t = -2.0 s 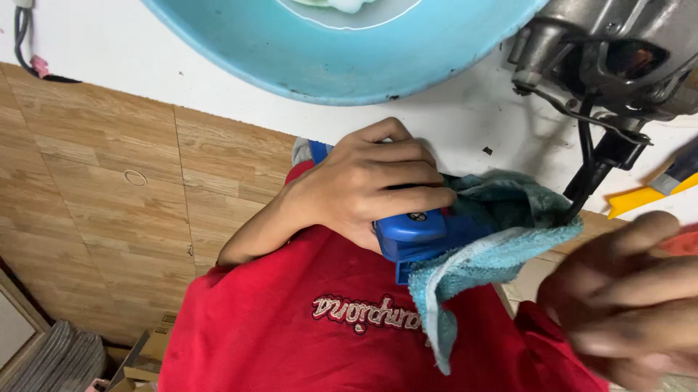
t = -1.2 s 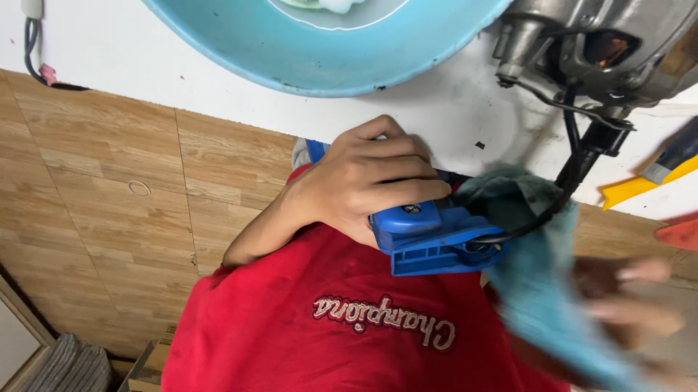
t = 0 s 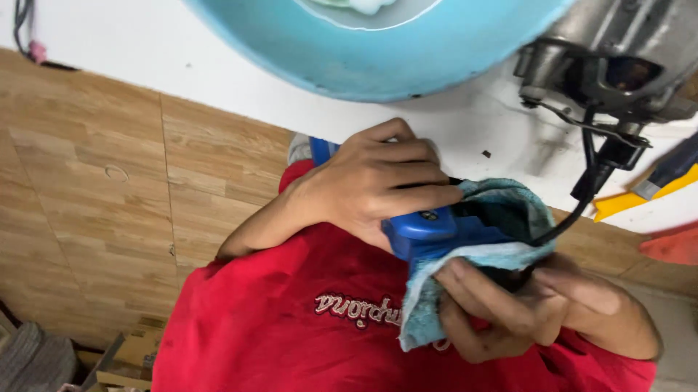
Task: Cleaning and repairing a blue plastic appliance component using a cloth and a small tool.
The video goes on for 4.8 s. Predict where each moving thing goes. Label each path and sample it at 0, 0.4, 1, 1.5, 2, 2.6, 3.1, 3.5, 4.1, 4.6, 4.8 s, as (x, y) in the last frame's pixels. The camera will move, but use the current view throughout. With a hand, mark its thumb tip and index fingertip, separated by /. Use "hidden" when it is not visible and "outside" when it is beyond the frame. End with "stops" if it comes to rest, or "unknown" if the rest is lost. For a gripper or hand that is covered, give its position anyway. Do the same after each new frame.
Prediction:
light blue cloth: (480, 253) (528, 269) (400, 315) (350, 258) (347, 182) (366, 183) (358, 188) (358, 179) (342, 178) (343, 187) (339, 185)
blue plastic fan stand: (423, 223) (431, 222) (439, 217) (433, 203) (433, 203) (442, 210) (429, 205) (428, 207) (431, 209) (432, 207) (439, 207)
left hand: (435, 247)/(457, 196) (448, 251)/(462, 193) (442, 266)/(465, 185) (312, 311)/(319, 293) (356, 244)/(335, 232) (393, 244)/(358, 227) (366, 212)/(343, 233) (358, 222)/(349, 230) (358, 222)/(353, 223) (379, 236)/(370, 233) (370, 229)/(366, 230)
right hand: (460, 315)/(440, 302) (561, 261)/(568, 245) (450, 371)/(433, 353) (404, 303)/(404, 303) (545, 292)/(563, 305) (482, 189)/(535, 238) (494, 213)/(519, 231) (518, 222)/(525, 229) (473, 211)/(519, 237) (456, 221)/(512, 234) (453, 222)/(517, 231)

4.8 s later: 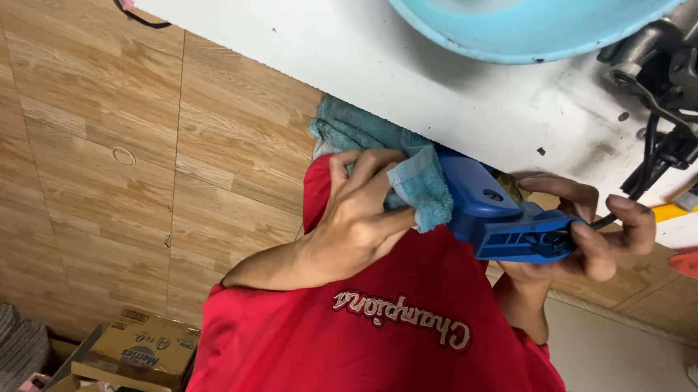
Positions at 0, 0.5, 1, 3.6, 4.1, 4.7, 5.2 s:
light blue cloth: (398, 169) (402, 157) (377, 144) (249, 121) (222, 133) (316, 176) (342, 192)
blue plastic fan stand: (482, 203) (485, 202) (477, 199) (469, 193) stops
left hand: (428, 212)/(415, 216) (431, 198)/(422, 196) (377, 168)/(383, 177) (185, 129)/(179, 83) (155, 162)/(139, 113) (263, 234)/(279, 223) (337, 298)/(350, 283)

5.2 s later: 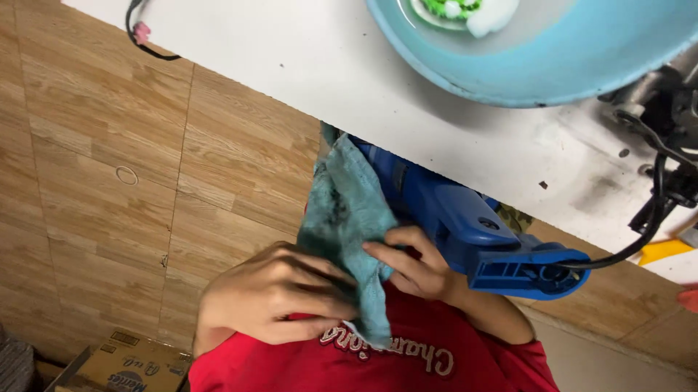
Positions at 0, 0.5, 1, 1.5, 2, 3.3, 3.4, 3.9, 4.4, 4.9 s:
light blue cloth: (349, 223) (364, 219) (316, 200) (409, 215) (426, 203) (433, 205) (435, 206) (436, 222) (355, 220) (416, 222)
blue plastic fan stand: (467, 223) (467, 223) (467, 223) (477, 224) (485, 224) (482, 233) (479, 236) (473, 241) (469, 234) (466, 232)
left hand: (343, 332)/(355, 317) (382, 229)/(369, 228) (366, 246)/(359, 240) (413, 239)/(399, 225) (439, 270)/(427, 251) (435, 242)/(423, 238) (436, 237)/(427, 228) (426, 244)/(404, 246) (389, 248)/(371, 227) (405, 248)/(407, 238)
right hand: (385, 263)/(370, 246) (352, 315)/(351, 310) (390, 305)/(367, 295) (441, 266)/(441, 248) (443, 237)/(445, 214) (462, 236)/(487, 180) (461, 226)/(488, 172) (449, 227)/(484, 178) (442, 222)/(480, 176) (438, 219)/(481, 178)

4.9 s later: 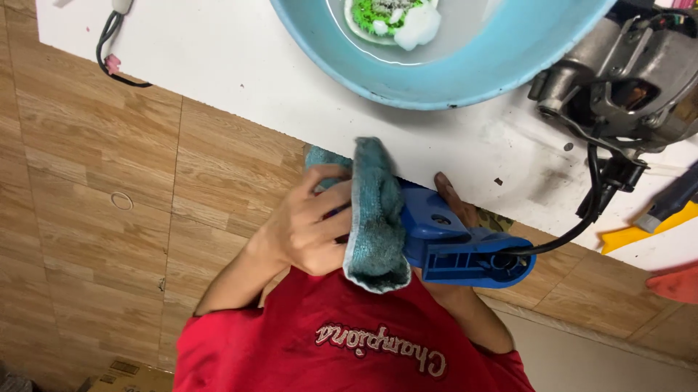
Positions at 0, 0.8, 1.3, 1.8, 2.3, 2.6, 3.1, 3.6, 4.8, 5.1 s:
light blue cloth: (374, 216) (394, 204) (319, 201) (374, 212) (357, 236) (361, 226) (326, 226) (348, 248) (300, 198) (252, 194)
blue plastic fan stand: (436, 226) (440, 229) (436, 229) (446, 226) (432, 218) (425, 219) (428, 207) (447, 220) (424, 216) (425, 215)
left hand: (362, 240)/(370, 233) (406, 221)/(386, 230) (337, 237)/(332, 220) (375, 233)/(360, 236) (353, 267)/(370, 273) (357, 264)/(369, 255) (314, 251)/(303, 249) (317, 250)/(339, 242) (264, 225)/(240, 198) (261, 238)/(250, 229)
right hand: (406, 216)/(443, 172) (398, 214)/(439, 173) (393, 226)/(431, 177) (388, 234)/(427, 178) (382, 232)/(425, 168) (382, 236)/(425, 171) (386, 219)/(445, 186) (402, 222)/(447, 191) (402, 220)/(424, 172) (387, 225)/(440, 184)

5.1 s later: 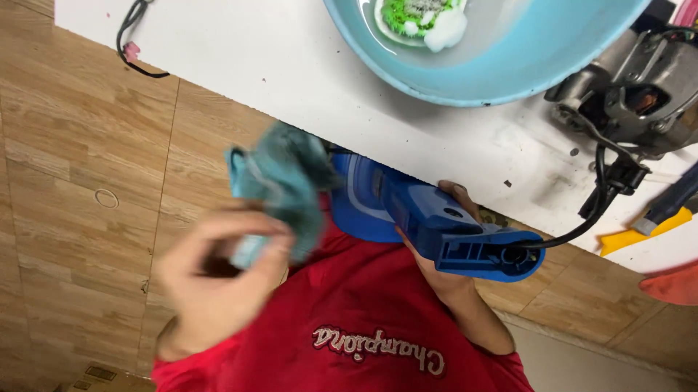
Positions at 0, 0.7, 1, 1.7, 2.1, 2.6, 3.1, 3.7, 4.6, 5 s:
light blue cloth: (281, 191) (398, 204) (400, 200) (400, 198) (393, 197) (401, 199) (388, 189) (387, 192) (373, 196) (366, 191)
blue plastic fan stand: (438, 218) (439, 223) (434, 224) (440, 220) (426, 227) (429, 228) (433, 239) (425, 234) (452, 221) (455, 220)
left hand: (289, 234)/(279, 226) (371, 258)/(396, 248) (394, 254)/(413, 250) (472, 327)/(478, 301) (495, 309)/(456, 311) (432, 313)/(448, 312) (455, 297)/(449, 307) (431, 297)/(436, 285) (387, 243)/(379, 235) (354, 224)/(370, 205)
right hand: (401, 227)/(456, 187) (438, 227)/(450, 189) (427, 218)/(435, 184) (426, 212)/(446, 176) (429, 198)/(443, 174) (427, 202)/(442, 177) (423, 214)/(437, 188) (416, 217)/(433, 190) (425, 218)/(444, 187) (427, 224)/(447, 192)

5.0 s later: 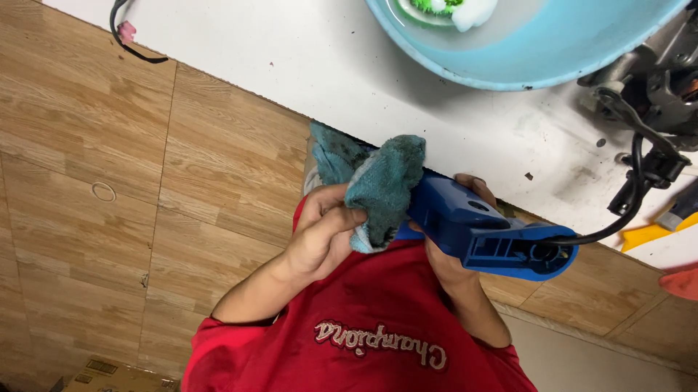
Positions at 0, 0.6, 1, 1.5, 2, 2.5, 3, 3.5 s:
light blue cloth: (380, 185) (397, 190) (399, 185) (399, 182) (399, 182) (385, 183) (307, 167) (339, 183)
blue plastic fan stand: (464, 215) (467, 219) (442, 217) (427, 227) (424, 221) (404, 208) (465, 222) (388, 210)
left hand: (367, 220)/(384, 200) (410, 244)/(392, 233) (419, 247)/(388, 231) (410, 227)/(377, 229) (412, 222)/(388, 205) (398, 243)/(372, 229) (320, 217)/(305, 209) (351, 236)/(336, 231)
right hand: (435, 219)/(456, 187) (421, 227)/(453, 179) (426, 236)/(459, 186) (406, 239)/(442, 188) (415, 221)/(427, 186) (395, 210)/(414, 177) (471, 223)/(488, 194) outside

